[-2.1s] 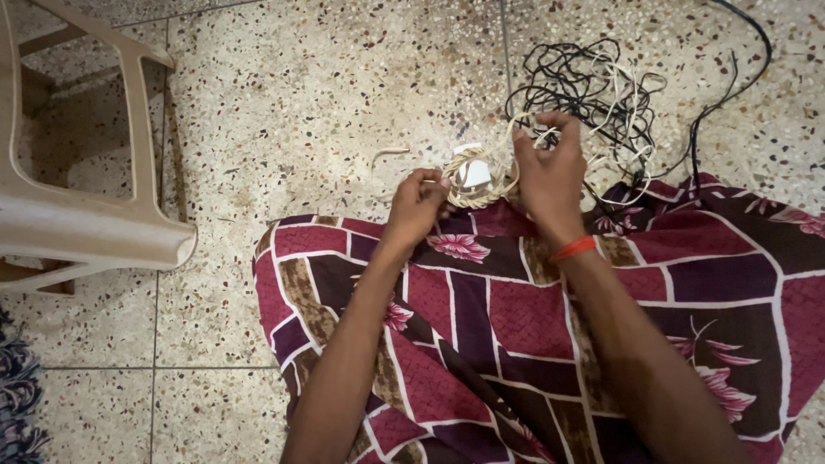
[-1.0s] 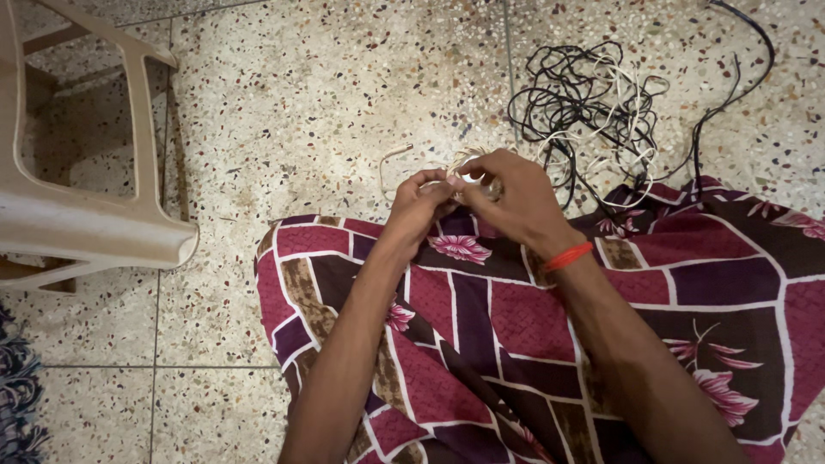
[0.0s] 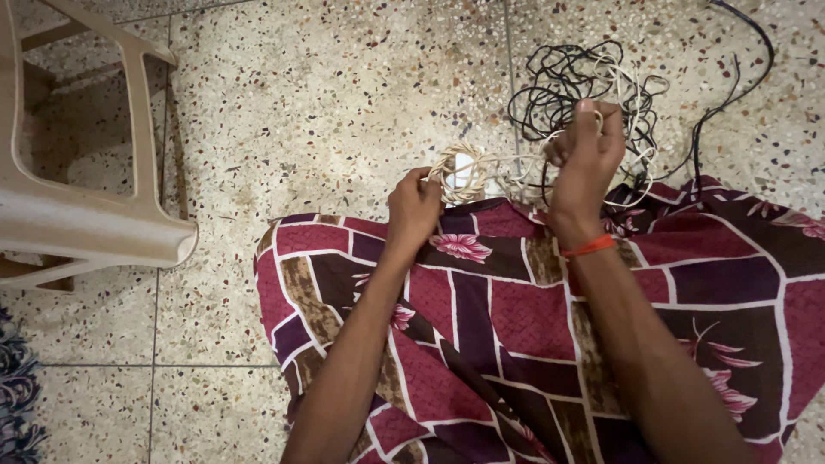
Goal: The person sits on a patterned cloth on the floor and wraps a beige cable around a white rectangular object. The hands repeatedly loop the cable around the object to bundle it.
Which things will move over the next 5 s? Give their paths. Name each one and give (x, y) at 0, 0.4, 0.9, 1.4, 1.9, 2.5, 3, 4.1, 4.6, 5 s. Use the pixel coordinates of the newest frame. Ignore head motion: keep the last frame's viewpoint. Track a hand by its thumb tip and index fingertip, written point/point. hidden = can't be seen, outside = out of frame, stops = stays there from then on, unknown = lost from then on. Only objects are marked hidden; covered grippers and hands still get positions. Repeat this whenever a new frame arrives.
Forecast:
left hand: (434, 178)/(432, 172) (439, 175)/(438, 167) (439, 178)/(435, 167) (435, 180)/(441, 166) (450, 179)/(439, 165) (442, 176)/(444, 168) (453, 178)/(455, 173) (442, 171)/(449, 169) (463, 192)/(460, 164) (456, 202)/(450, 160)
right hand: (586, 102)/(581, 115) (471, 184)/(486, 164) (475, 176)/(482, 170) (564, 114)/(564, 106) (470, 179)/(482, 168) (479, 174)/(485, 166) (503, 168)/(515, 173) (465, 208)/(465, 213) (462, 223)/(468, 231) (469, 218)/(476, 218)

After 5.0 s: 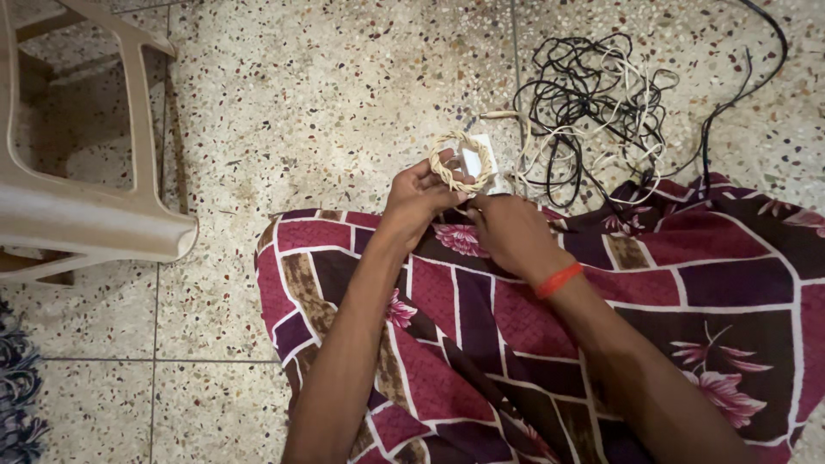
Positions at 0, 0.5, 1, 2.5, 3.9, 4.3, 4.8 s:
beige coiled cable: (460, 165) (464, 164) (467, 167) (479, 170) (484, 180) (483, 180) (477, 186)
left hand: (458, 198)/(452, 155) (454, 202)/(455, 156) (451, 189)/(450, 157) (463, 181)/(456, 165) (466, 213)/(458, 204) (469, 218)/(462, 206) (461, 205)/(454, 193)
right hand: (471, 214)/(478, 214) (512, 195)/(509, 180) (494, 185)/(489, 167) (479, 198)/(469, 190) (476, 208)/(480, 207) (475, 213)/(477, 211) (502, 189)/(520, 175)

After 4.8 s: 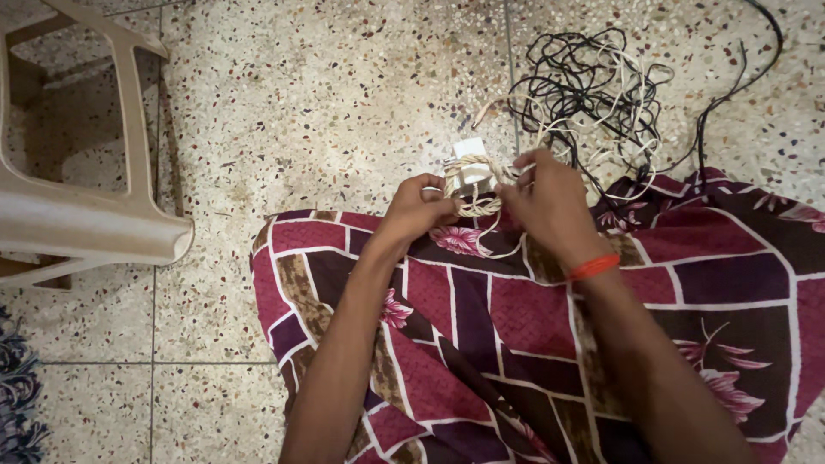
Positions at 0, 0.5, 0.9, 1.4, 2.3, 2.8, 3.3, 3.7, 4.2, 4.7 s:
beige coiled cable: (473, 184) (468, 187) (468, 187) (460, 186) (447, 180) (455, 177) (445, 172) stops
left hand: (457, 203)/(451, 191) (458, 202)/(459, 186) (461, 218)/(463, 198) (459, 223)/(462, 201) (456, 196)/(451, 171) (450, 183)/(444, 167) (436, 174)/(418, 143) (436, 180)/(419, 149) stops
right hand: (498, 187)/(516, 173) (481, 212)/(502, 210) (481, 207)/(489, 190) (477, 200)/(494, 178) (475, 187)/(470, 180) (498, 175)/(497, 157) (518, 173)/(519, 163) (485, 212)/(490, 193) (547, 141)/(531, 154) (544, 155)/(542, 167)

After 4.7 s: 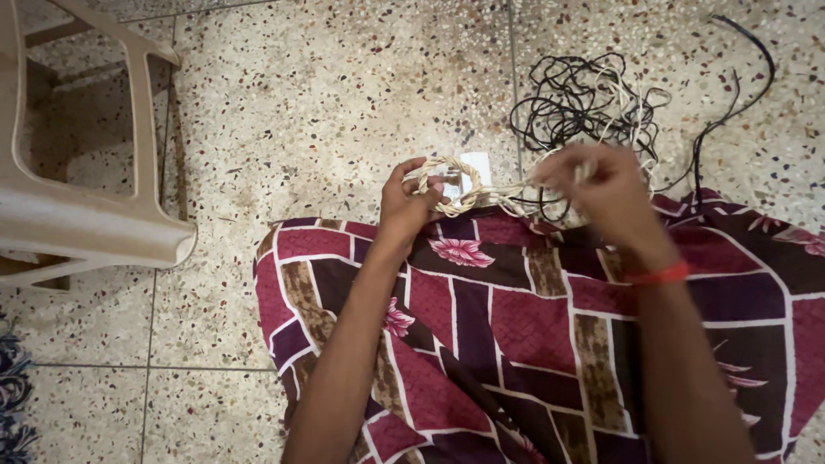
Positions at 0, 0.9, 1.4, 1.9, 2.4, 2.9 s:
left hand: (440, 189)/(424, 162) (445, 188)/(429, 163) (442, 189)/(431, 161) (448, 199)/(441, 169) (446, 203)/(425, 187) (442, 204)/(443, 191)
right hand: (547, 170)/(545, 182) (498, 170)/(497, 168) (666, 93)/(646, 111) (489, 200)/(498, 167) (475, 227)/(475, 219) (481, 221)/(487, 221)

